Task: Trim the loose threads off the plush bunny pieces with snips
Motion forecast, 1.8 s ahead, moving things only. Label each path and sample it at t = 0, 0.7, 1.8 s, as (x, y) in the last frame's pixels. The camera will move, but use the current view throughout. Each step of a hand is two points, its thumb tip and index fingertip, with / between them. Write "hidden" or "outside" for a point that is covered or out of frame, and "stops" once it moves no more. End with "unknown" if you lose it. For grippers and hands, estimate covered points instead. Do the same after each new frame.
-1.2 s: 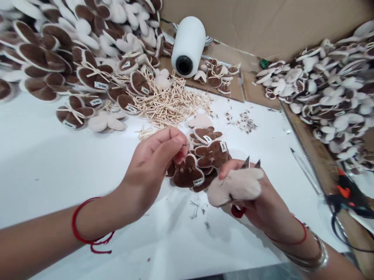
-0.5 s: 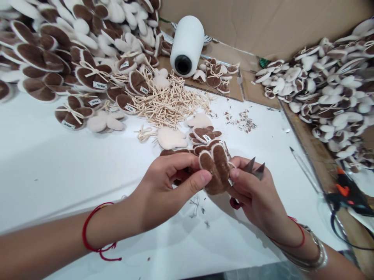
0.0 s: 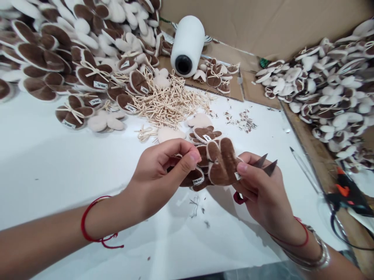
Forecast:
red-handled thread snips: (256, 176) (253, 192) (246, 187)
brown and cream plush bunny piece: (223, 163) (215, 173) (223, 204)
left hand: (199, 156)/(196, 169) (199, 169)/(198, 181) unknown
right hand: (232, 162)/(237, 176) (212, 193)/(232, 198) (218, 174)/(226, 198)

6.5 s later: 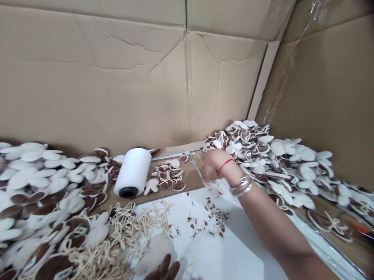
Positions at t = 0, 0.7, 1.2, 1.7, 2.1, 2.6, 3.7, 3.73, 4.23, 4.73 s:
red-handled thread snips: hidden hidden outside (123, 195) (146, 180) (153, 180) (165, 166) (169, 166) (196, 172) hidden
brown plush bunny piece with bow: hidden (194, 169) (95, 277) (76, 194) (109, 168) (106, 165) (125, 157) (128, 157) (176, 168) hidden
right hand: (191, 150)/(193, 148) (189, 168)/(194, 165) outside/(123, 254) (74, 175)/(86, 194) (110, 161)/(111, 172) (117, 170)/(125, 162) (127, 166)/(140, 160) (131, 167)/(143, 159) (171, 165)/(173, 163) (219, 140)/(221, 135)

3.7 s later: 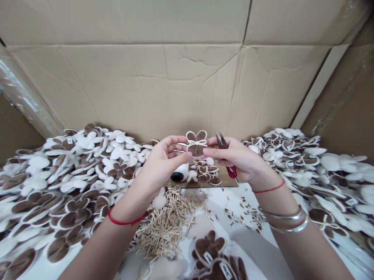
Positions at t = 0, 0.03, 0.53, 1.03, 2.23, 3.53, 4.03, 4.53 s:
red-handled thread snips: (226, 155) (227, 155) (231, 169) hidden hidden (216, 166) (217, 160) (210, 179)
brown plush bunny piece with bow: (197, 144) (197, 144) (212, 162) hidden hidden hidden hidden hidden
brown plush bunny piece with label: hidden hidden hidden hidden hidden (187, 159) (192, 142) (198, 153)
cream cord bow: hidden hidden hidden hidden hidden (186, 158) (191, 142) hidden
left hand: (194, 153)/(187, 140) (194, 152)/(187, 140) (179, 138)/(171, 127) (166, 136)/(159, 116) (186, 144)/(186, 138) (183, 139)/(187, 135) (193, 148)/(186, 131) (193, 155)/(192, 168)
right hand: (200, 150)/(205, 147) (200, 152)/(205, 147) (209, 158)/(209, 157) (257, 143)/(259, 139) (233, 145)/(232, 142) (189, 165)/(189, 166) (191, 152)/(194, 152) (187, 148)/(200, 160)

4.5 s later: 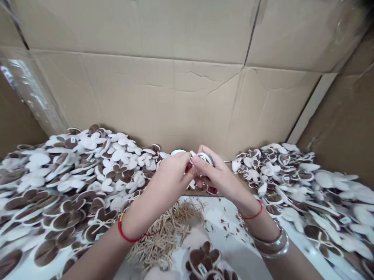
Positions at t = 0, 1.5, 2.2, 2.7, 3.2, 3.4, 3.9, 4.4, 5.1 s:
red-handled thread snips: (210, 187) (229, 175) (220, 169) (221, 175) (223, 182) (223, 190) (227, 202) (227, 173) (224, 178)
brown plush bunny piece with label: (200, 161) (205, 157) (206, 162) (203, 161) (202, 177) (204, 174) (225, 168) (203, 157) (192, 175)
cream cord bow: hidden (197, 157) hidden hidden hidden hidden (199, 172) hidden hidden
left hand: (194, 162)/(192, 175) (213, 169)/(190, 168) (201, 168)/(194, 184) (208, 178)/(204, 193) unknown
right hand: (190, 156)/(201, 167) (201, 155)/(211, 172) (195, 167)/(208, 185) (191, 157)/(204, 184) (194, 172)/(214, 196) (200, 170)/(224, 198) (224, 153)/(236, 180) (201, 161)/(213, 173) (194, 169)/(209, 187)

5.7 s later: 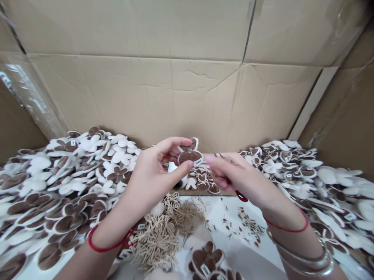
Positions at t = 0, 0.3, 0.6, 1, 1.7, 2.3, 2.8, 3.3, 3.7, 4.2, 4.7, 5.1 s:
red-handled thread snips: (231, 179) (232, 192) (234, 204) (226, 197) (226, 195) (224, 191) (226, 186) (230, 187) (219, 161) (223, 163) (218, 164) (214, 170)
brown plush bunny piece with label: (189, 154) (191, 154) (189, 157) (192, 164) (192, 164) (194, 163) (197, 159) (193, 157) (186, 151) (186, 152) (190, 156) (191, 161)
left hand: (194, 162)/(194, 146) (191, 163)/(194, 147) (187, 162)/(190, 154) (191, 165)/(192, 161) (191, 166)/(192, 162) (191, 167)/(196, 163) (197, 173)/(199, 157) (196, 165)/(190, 152) (191, 157)/(180, 147) (192, 157)/(181, 147) (198, 164)/(188, 149) (203, 171)/(194, 154)
right hand: (205, 160)/(221, 177) (218, 162)/(226, 190) (210, 162)/(212, 198) (198, 169)/(211, 210) (199, 167)/(214, 204) (201, 160)/(213, 197) (207, 157)/(217, 199) (211, 179)/(207, 190) (210, 155)/(218, 175) (211, 156)/(221, 177) (206, 153)/(213, 175) (203, 155)/(215, 177)

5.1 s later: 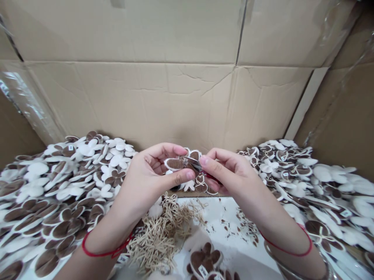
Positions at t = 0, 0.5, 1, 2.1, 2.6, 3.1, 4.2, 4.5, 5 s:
red-handled thread snips: (207, 171) (206, 172) (207, 176) (208, 172) (207, 177) (207, 180) (211, 169) (208, 182) (210, 180)
brown plush bunny piece with label: (185, 163) (185, 165) (185, 169) (185, 160) (176, 162) (176, 166) (149, 158) (161, 158) (171, 163)
left hand: (197, 173)/(188, 156) (199, 176)/(189, 160) (202, 181)/(190, 162) (197, 170)/(186, 149) (192, 177)/(192, 160) (183, 176)/(184, 163) (151, 157)/(159, 151) (173, 167)/(173, 150) (182, 175)/(184, 154)
right hand: (196, 157)/(209, 178) (193, 159)/(210, 174) (191, 168)/(202, 181) (193, 160)/(217, 177) (190, 164)/(218, 181) (187, 168)/(216, 185) (193, 168)/(224, 182) (194, 165)/(224, 192) (195, 165)/(220, 194)

